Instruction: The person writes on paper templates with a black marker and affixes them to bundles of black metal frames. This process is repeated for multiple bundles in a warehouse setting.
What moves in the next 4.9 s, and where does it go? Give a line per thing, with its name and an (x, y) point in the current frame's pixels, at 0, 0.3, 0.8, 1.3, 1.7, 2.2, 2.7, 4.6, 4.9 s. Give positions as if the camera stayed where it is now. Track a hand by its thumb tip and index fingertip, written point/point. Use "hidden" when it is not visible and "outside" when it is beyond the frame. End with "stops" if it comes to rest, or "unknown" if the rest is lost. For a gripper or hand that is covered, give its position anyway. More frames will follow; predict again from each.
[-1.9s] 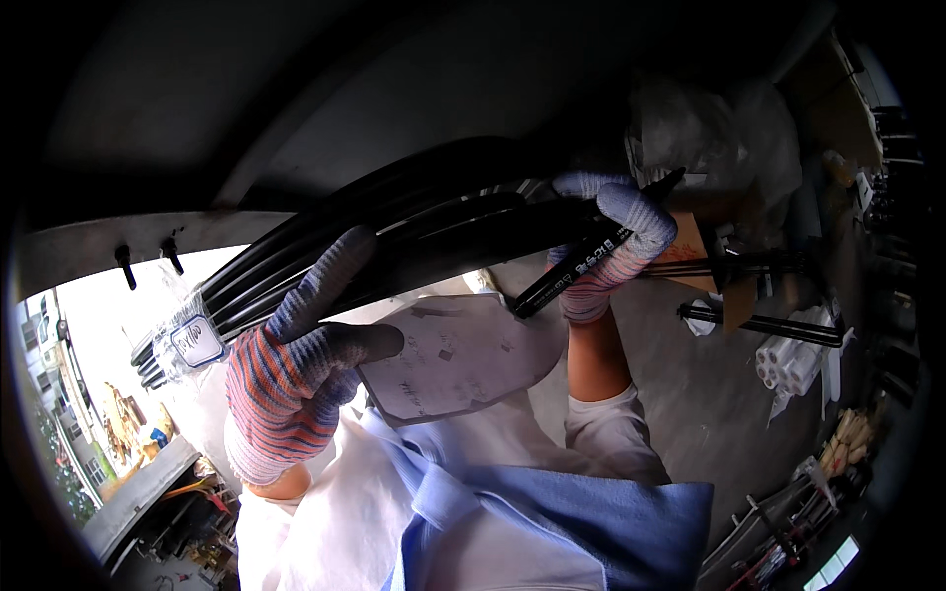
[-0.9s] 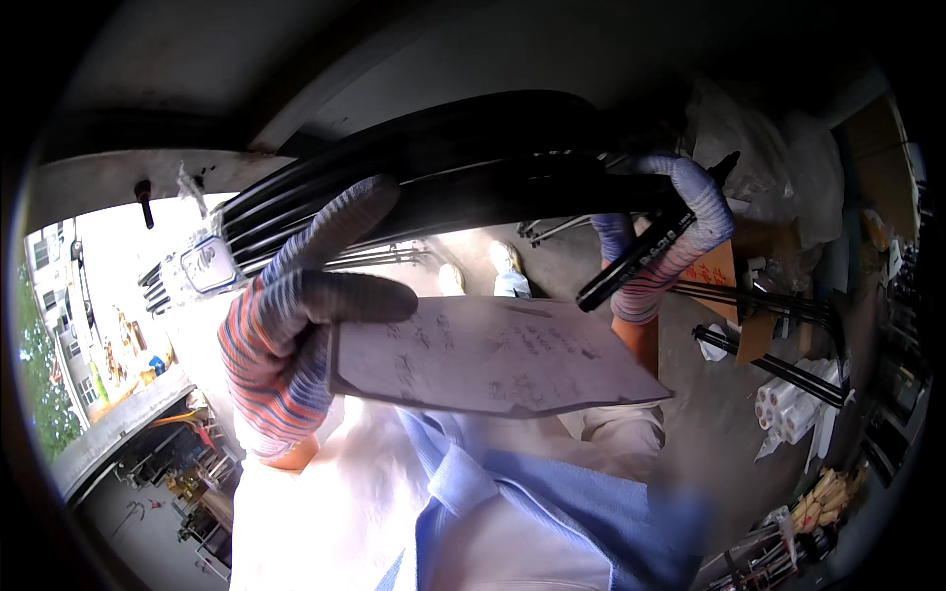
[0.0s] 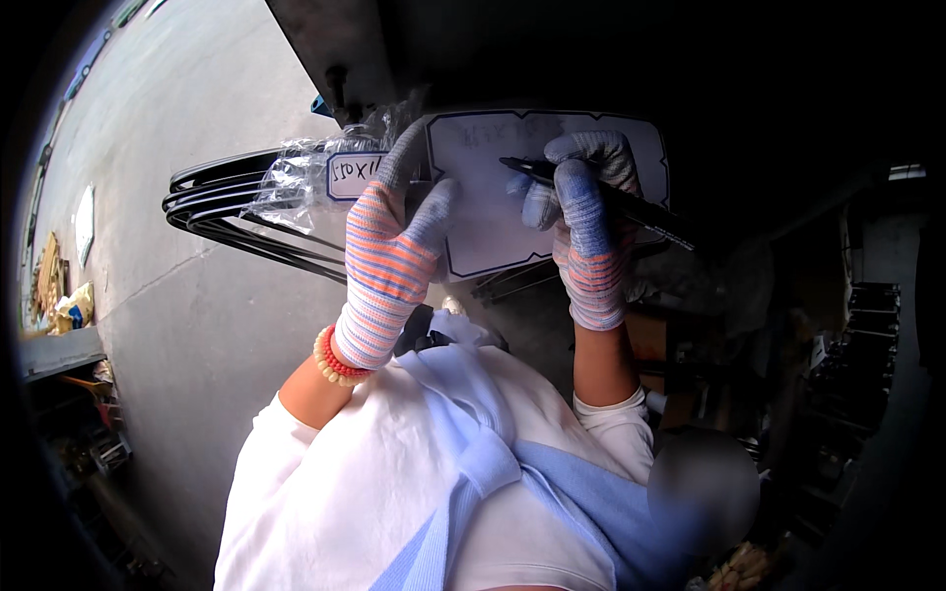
white paper label with blue border: (529, 189) (526, 185) (533, 198) (535, 203) (534, 206) (537, 203) (545, 198) (554, 198) (554, 197)
black marker: (603, 199) (620, 180) (584, 185) (592, 180) (596, 181) (600, 178) (623, 177) (656, 195) (670, 188)
left hand: (453, 193)/(432, 139) (477, 208)/(447, 123) (471, 229)/(467, 171) (470, 228)/(460, 169) (473, 227)/(461, 167) (474, 226)/(464, 161) (473, 227)/(463, 161) (470, 229)/(455, 164) (470, 227)/(455, 162)
right hand: (569, 168)/(557, 156) (590, 153)/(574, 147) (530, 165)/(536, 159) (524, 154)/(533, 166) (528, 154)/(539, 166) (531, 157)/(542, 165) (564, 159)/(567, 154) (622, 158)/(619, 174) (639, 161)/(636, 166)

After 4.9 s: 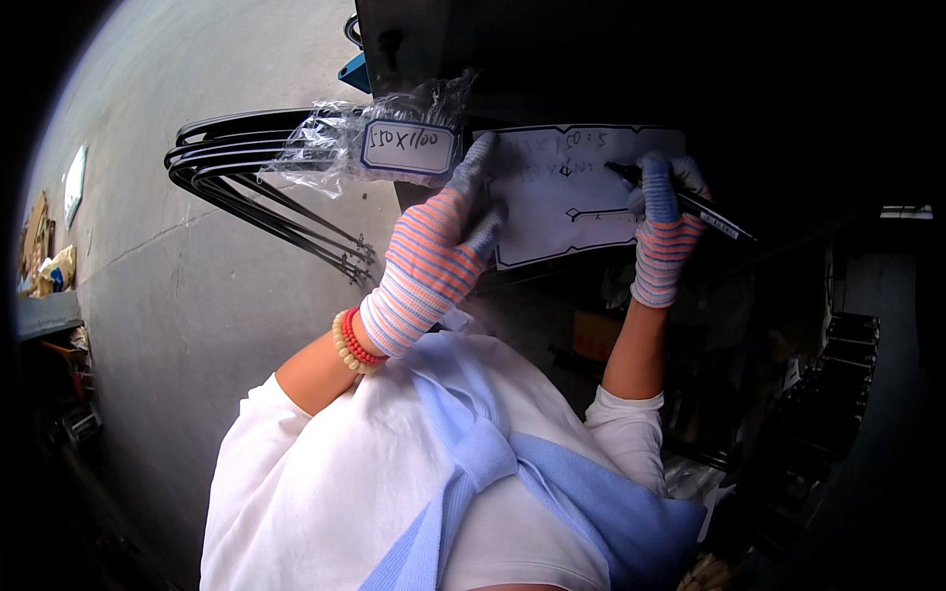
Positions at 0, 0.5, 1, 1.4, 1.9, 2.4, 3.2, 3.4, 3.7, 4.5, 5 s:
white paper label with blue border: (576, 194) (575, 196) (582, 197) (595, 211) (561, 238) (566, 180) (565, 170) stops
black marker: (683, 199) (684, 202) (712, 233) (728, 298) (683, 443) (585, 268) (689, 192) (673, 176) (701, 190) (690, 192) (689, 194)
left hand: (490, 214)/(483, 147) (483, 224)/(479, 170) (481, 228)/(470, 156) (480, 228)/(481, 148) (478, 238)/(484, 238) (482, 196)/(493, 212) (492, 174)/(498, 178) (495, 175)/(501, 180) (493, 179)/(500, 184) stops
right hand: (658, 170)/(653, 175) (649, 168)/(648, 178) (706, 193)/(719, 170) (711, 243)/(734, 234) (722, 394)/(739, 369) (531, 234)/(542, 227) (648, 178)/(652, 161) (642, 168)/(645, 157) (663, 167)/(663, 168) (643, 169)/(644, 172) (648, 171)/(650, 174)

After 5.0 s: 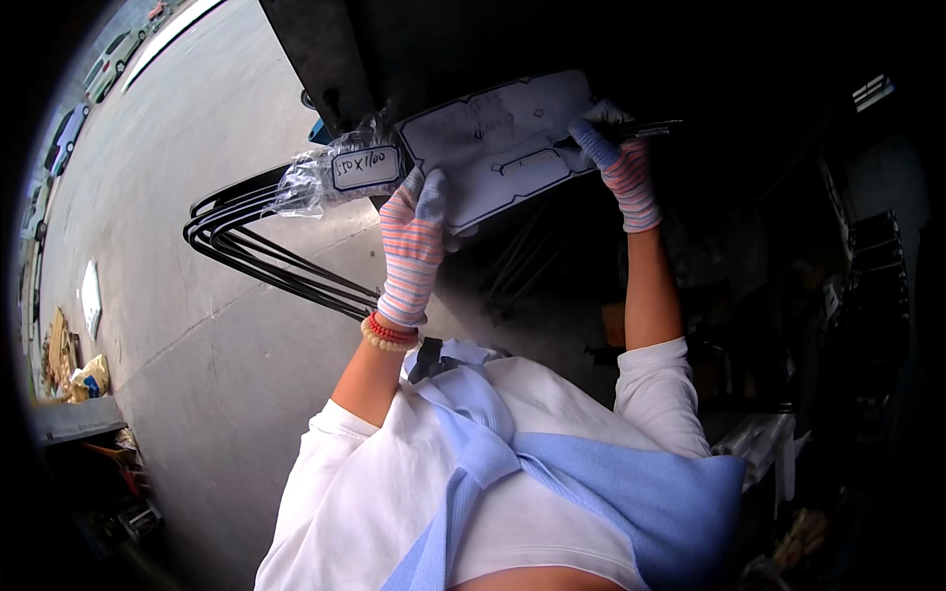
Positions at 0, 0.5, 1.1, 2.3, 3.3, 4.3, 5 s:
white paper label with blue border: (500, 148) (500, 148) (499, 148) (503, 147) (502, 146) (676, 469) (699, 558)
black marker: (624, 131) (625, 131) (636, 133) (640, 138) (638, 133) (675, 559) outside
left hand: (441, 176)/(452, 177) (441, 177)/(453, 173) (438, 175)/(449, 171) (437, 176)/(445, 169) (436, 177)/(445, 165) (638, 406)/(641, 406) (550, 369)/(547, 372)
right hand: (579, 126)/(583, 129) (579, 128)/(584, 134) (595, 126)/(594, 128) (600, 127)/(600, 130) (601, 122)/(596, 123) (678, 527)/(693, 531) (669, 589)/outside

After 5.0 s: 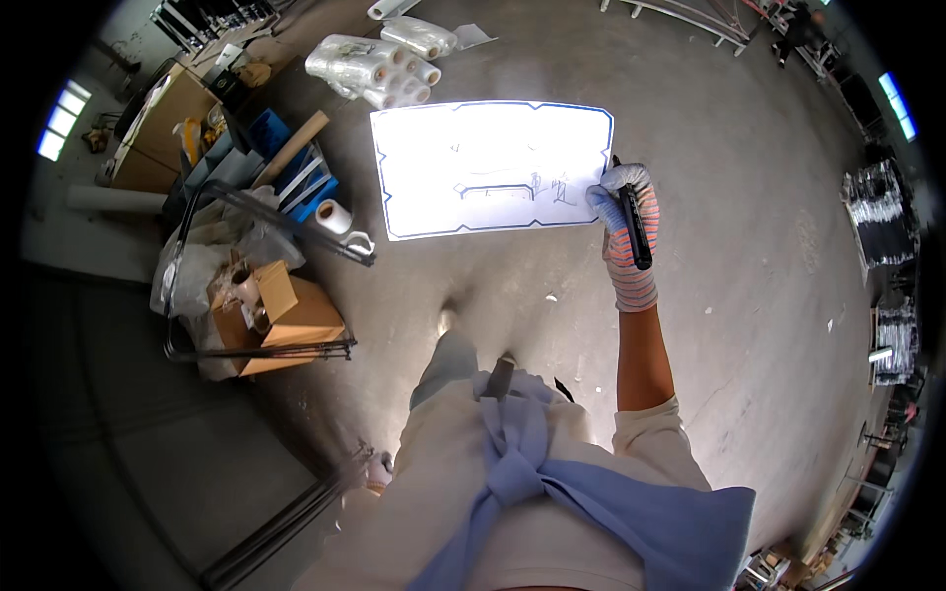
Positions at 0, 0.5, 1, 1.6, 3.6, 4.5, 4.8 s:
white paper label with blue border: (494, 167) outside outside outside (253, 6) (175, 58) (159, 87)
black marker: (631, 219) (557, 5) outside outside (268, 0) (187, 50) (171, 77)
left hand: (386, 448)/(390, 452) (365, 172)/(366, 176) (374, 97)/(376, 101) (375, 54)/(377, 57) (279, 44)/(282, 42) (189, 91)/(190, 90) (170, 106)/(173, 106)
right hand: (596, 185)/(614, 179) (537, 6)/(544, 0) outside outside (267, 2)/(265, 3) (185, 54)/(184, 54) (169, 80)/(169, 80)

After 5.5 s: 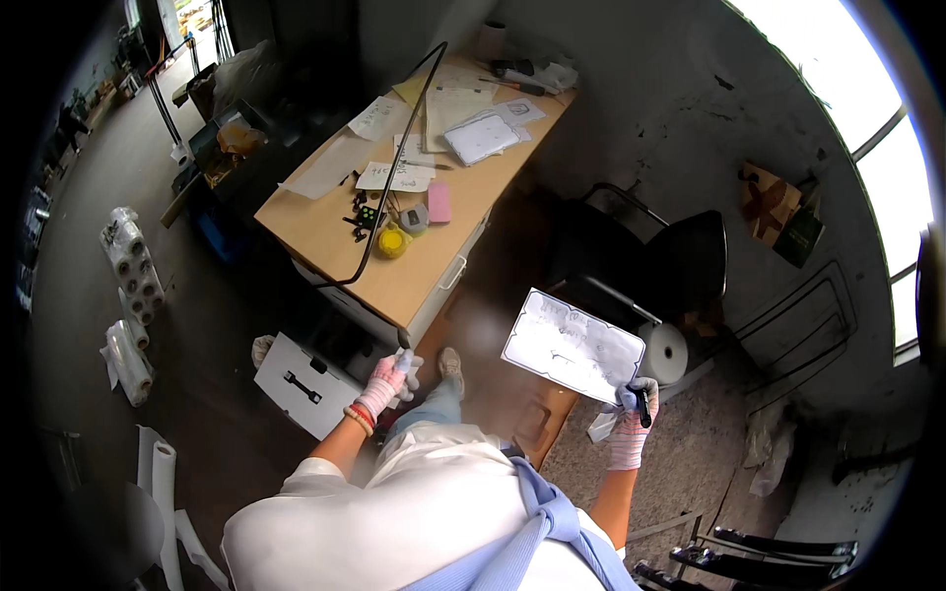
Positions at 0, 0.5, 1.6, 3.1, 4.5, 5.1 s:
white paper label with blue border: (573, 346) (543, 172) (539, 61) (525, 75) stops
black marker: (641, 405) (604, 181) (555, 68) (549, 58) (512, 102) (505, 95)
left hand: (409, 350)/(417, 361) (435, 251)/(429, 239) (484, 147)/(481, 151) (530, 102)/(524, 92) (488, 145)/(479, 130) (494, 165)/(487, 157)
right hand: (633, 392)/(634, 387) (593, 192)/(598, 187) (551, 76)/(556, 77) (543, 87)/(532, 94) (516, 136)/(515, 145) (506, 110)/(504, 104)

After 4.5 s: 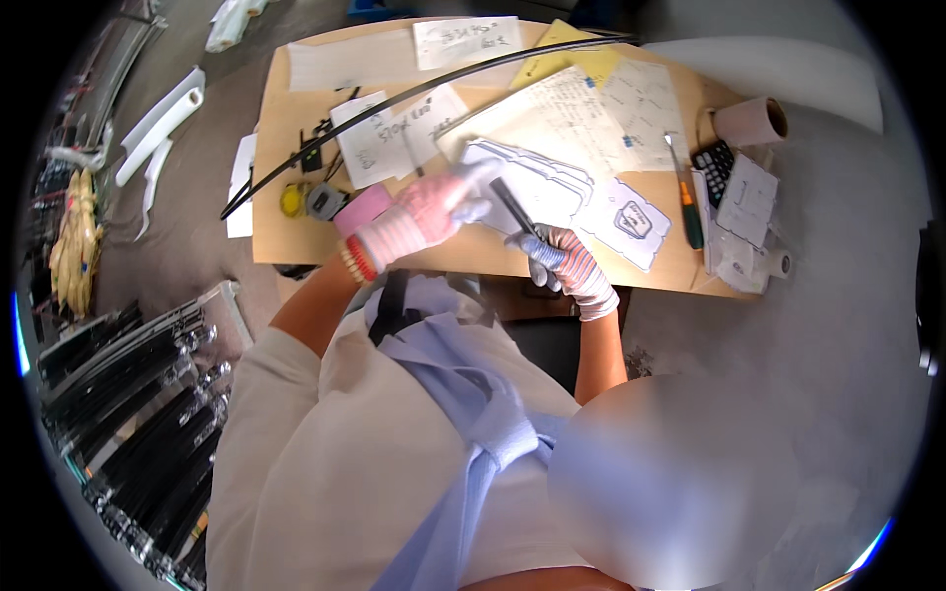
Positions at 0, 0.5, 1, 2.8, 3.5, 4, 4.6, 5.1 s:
black marker: (516, 211) (633, 178) (622, 217) hidden hidden hidden hidden hidden
left hand: (468, 204)/(491, 171) (465, 229)/(477, 211) (459, 248)/(468, 224) (150, 352)/(148, 345) (102, 264)/(102, 256) (93, 196)/(96, 188) (73, 136)/(81, 123) unknown
right hand: (531, 243)/(521, 246) (637, 191)/(655, 183) (485, 218)/(459, 216) (134, 278)/(131, 274) (96, 252)/(98, 252) (96, 174)/(99, 175) (85, 116)/(87, 119) (90, 86)/(91, 91)

